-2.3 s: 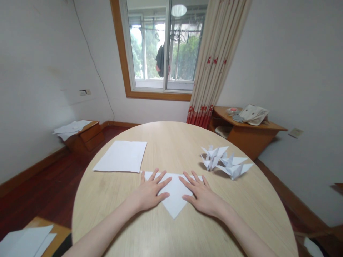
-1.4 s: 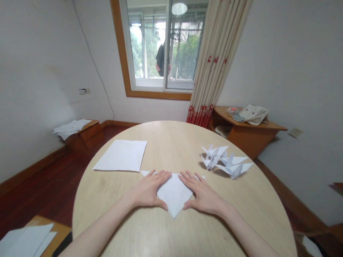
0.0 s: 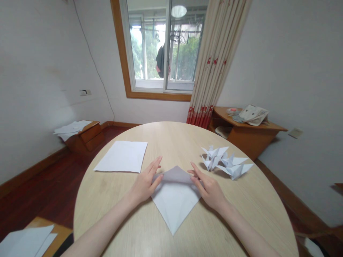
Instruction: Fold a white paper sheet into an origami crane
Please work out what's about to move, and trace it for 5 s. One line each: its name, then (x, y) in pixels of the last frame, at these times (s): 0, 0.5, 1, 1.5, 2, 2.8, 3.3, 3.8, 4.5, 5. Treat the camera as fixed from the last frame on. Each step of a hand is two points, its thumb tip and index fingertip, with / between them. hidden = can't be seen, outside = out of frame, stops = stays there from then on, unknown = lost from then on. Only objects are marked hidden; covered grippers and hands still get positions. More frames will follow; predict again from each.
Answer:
white paper sheet: (175, 198) (175, 192) (174, 190) (175, 190) (176, 189) (175, 190) (176, 194) stops
left hand: (162, 175)/(162, 157) (153, 172)/(162, 170) (158, 174)/(163, 170) (159, 180)/(166, 173) (160, 179)/(167, 176) (161, 180)/(167, 175) (164, 190)/(171, 186) (166, 197)/(173, 194) (162, 184)/(162, 163) (160, 183)/(163, 160)
right hand: (193, 178)/(190, 161) (197, 177)/(188, 169) (193, 177)/(187, 162) (186, 186)/(180, 186) (187, 187)/(181, 185) (185, 191)/(179, 180) (186, 188)/(176, 182) (186, 183)/(182, 168) (188, 183)/(188, 162) (189, 180)/(194, 160)

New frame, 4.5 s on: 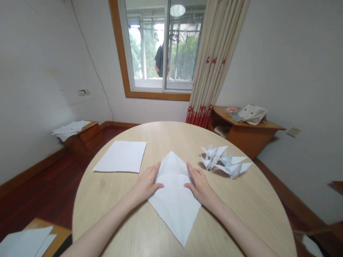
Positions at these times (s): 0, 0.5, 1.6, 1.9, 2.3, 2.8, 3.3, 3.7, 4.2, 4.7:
white paper sheet: (175, 196) (176, 194) (176, 204) (176, 211) (176, 213) (174, 212) (174, 195) stops
left hand: (161, 184)/(161, 163) (159, 183)/(162, 159) (163, 184)/(165, 173) (159, 188)/(167, 186) (165, 191)/(169, 195) (166, 193)/(170, 195) (166, 189)/(172, 181) (168, 190)/(171, 179) (169, 190)/(170, 177) (154, 179)/(163, 176)
right hand: (187, 182)/(187, 162) (188, 180)/(193, 160) (199, 184)/(187, 179) (202, 189)/(185, 189) (188, 191)/(183, 198) (181, 199)/(176, 202) (180, 191)/(173, 182) (181, 190)/(173, 180) (181, 190)/(174, 180) (182, 188)/(175, 179)

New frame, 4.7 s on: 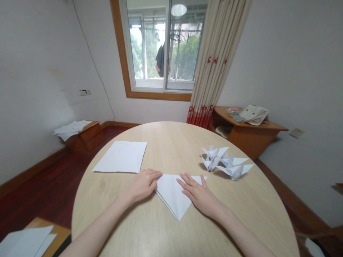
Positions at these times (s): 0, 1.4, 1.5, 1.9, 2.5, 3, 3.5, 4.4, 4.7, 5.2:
white paper sheet: (174, 193) (173, 193) (174, 193) (175, 194) (175, 195) (175, 195) (175, 195) (177, 194) (174, 188) (169, 181)
left hand: (154, 180)/(163, 177) (144, 173)/(155, 170) (149, 175)/(159, 170) (166, 189)/(166, 176) (167, 209)/(168, 176) (161, 205)/(167, 175) (160, 203)/(164, 177) (162, 185)/(164, 171) (160, 179)/(163, 168) (155, 170)/(157, 155)
right hand: (183, 189)/(175, 180) (182, 189)/(176, 180) (182, 193)/(176, 181) (182, 195)/(177, 181) (182, 196)/(177, 179) (182, 192)/(176, 178) (182, 218)/(175, 183) (188, 193)/(180, 170) (187, 186)/(195, 161) (177, 208)/(175, 177)

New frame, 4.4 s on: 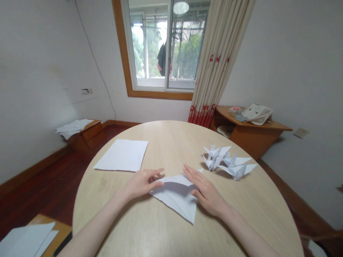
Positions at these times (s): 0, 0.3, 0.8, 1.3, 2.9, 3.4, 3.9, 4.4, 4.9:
white paper sheet: (178, 193) (176, 187) (170, 180) (172, 180) (176, 177) (175, 173) (172, 175) (171, 177) (170, 177)
left hand: (163, 184)/(165, 170) (161, 177)/(164, 167) (156, 169)/(158, 154) (152, 178)/(165, 175) (166, 205)/(165, 196) (167, 200)/(166, 196) (168, 202)/(171, 194) (169, 203)/(173, 193) (172, 201)/(177, 193)
right hand: (189, 192)/(182, 169) (188, 186)/(196, 160) (178, 207)/(176, 176) (183, 215)/(174, 189) (195, 193)/(190, 195) (193, 181)/(190, 168) (189, 177)/(195, 159) (189, 176)/(201, 158) (184, 181)/(194, 160)

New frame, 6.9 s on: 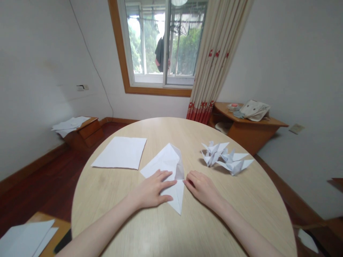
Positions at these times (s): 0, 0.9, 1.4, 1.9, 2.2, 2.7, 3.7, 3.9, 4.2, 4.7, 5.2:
right hand: (186, 179)/(188, 185) (186, 192)/(188, 198) (186, 203)/(188, 207) (188, 213)/(190, 214) (188, 214)/(190, 216) (181, 186)/(185, 194) (185, 182)/(182, 183) (186, 182)/(186, 185) (188, 181)/(188, 185) (190, 178)/(190, 183) (190, 177)/(192, 184)

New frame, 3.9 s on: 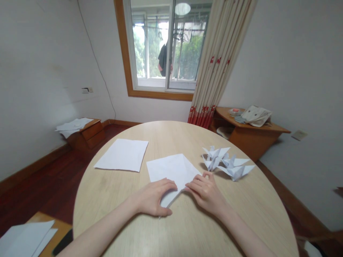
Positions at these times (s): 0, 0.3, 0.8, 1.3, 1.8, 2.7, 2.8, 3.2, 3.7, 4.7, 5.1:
white paper sheet: (172, 174) (173, 174) (172, 173) (172, 173) (172, 182) (171, 180) (171, 180) (173, 179) (171, 181) (157, 215) (158, 219)
left hand: (171, 216)/(179, 191) (175, 223)/(180, 190) (174, 193)/(175, 191) (168, 180)/(158, 191) (169, 182)/(169, 170) (164, 174)/(160, 166) (163, 174)/(160, 164) (165, 178)/(173, 168) (165, 189)/(176, 184) (177, 196)/(177, 204) (180, 213)/(179, 209)
right hand: (187, 186)/(187, 189) (189, 185)/(189, 189) (191, 182)/(191, 187) (191, 181)/(192, 188) (187, 184)/(189, 190) (188, 179)/(188, 186) (189, 179)/(189, 186) (186, 182)/(186, 189) (184, 185)/(186, 190) (183, 197)/(184, 199) (183, 200)/(186, 201)

